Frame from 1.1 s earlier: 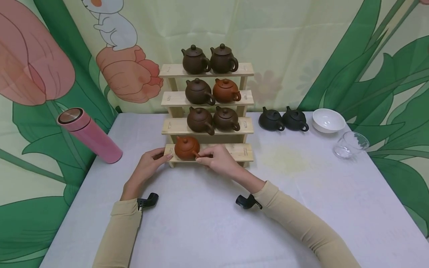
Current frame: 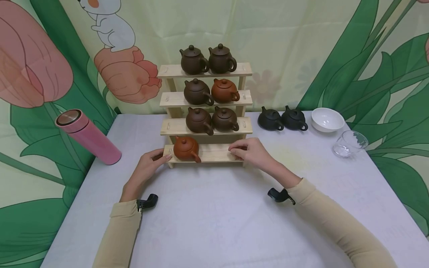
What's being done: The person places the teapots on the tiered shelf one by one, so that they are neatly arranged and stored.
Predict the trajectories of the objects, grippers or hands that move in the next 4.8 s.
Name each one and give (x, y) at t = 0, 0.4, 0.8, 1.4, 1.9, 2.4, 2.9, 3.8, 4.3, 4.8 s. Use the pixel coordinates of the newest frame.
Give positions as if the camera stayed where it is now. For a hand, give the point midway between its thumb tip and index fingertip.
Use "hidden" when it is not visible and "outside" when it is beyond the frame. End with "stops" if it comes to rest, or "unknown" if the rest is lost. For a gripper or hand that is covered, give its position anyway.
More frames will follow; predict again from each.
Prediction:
black clay teapot: (269, 119) (269, 119) (269, 119) (269, 119) (270, 120) (271, 125) (270, 130) (265, 137) (267, 141) (262, 149)
right hand: (232, 151) (250, 143) (267, 135) (281, 125) (281, 127) (276, 136) (279, 141) (280, 144) (286, 148) (283, 153)

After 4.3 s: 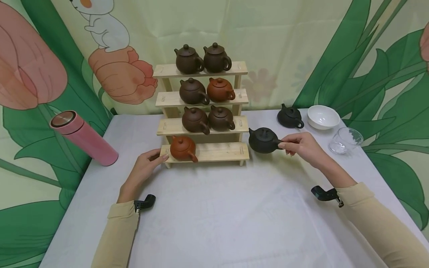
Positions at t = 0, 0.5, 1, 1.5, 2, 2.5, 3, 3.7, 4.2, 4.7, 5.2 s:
black clay teapot: (263, 140) (258, 147) (247, 149) (234, 149) (222, 149) (214, 149) (209, 148) stops
right hand: (282, 146) (280, 151) (267, 154) (253, 154) (241, 156) (230, 156) (222, 158) (227, 157) (252, 142) (276, 133) (292, 127)

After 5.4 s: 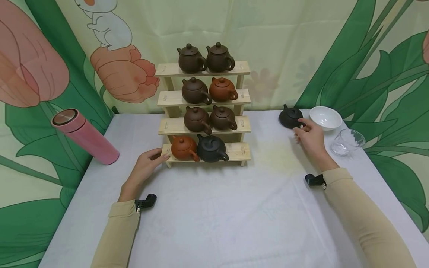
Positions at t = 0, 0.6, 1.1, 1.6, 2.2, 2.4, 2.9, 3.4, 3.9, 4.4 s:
black clay teapot: (291, 117) (291, 117) (291, 120) (290, 124) (286, 128) (283, 131) (274, 135) (268, 142) (262, 150) (251, 151)
right hand: (299, 124) (303, 124) (297, 129) (296, 134) (296, 138) (295, 139) (290, 144) (288, 150) (285, 156) (273, 158)

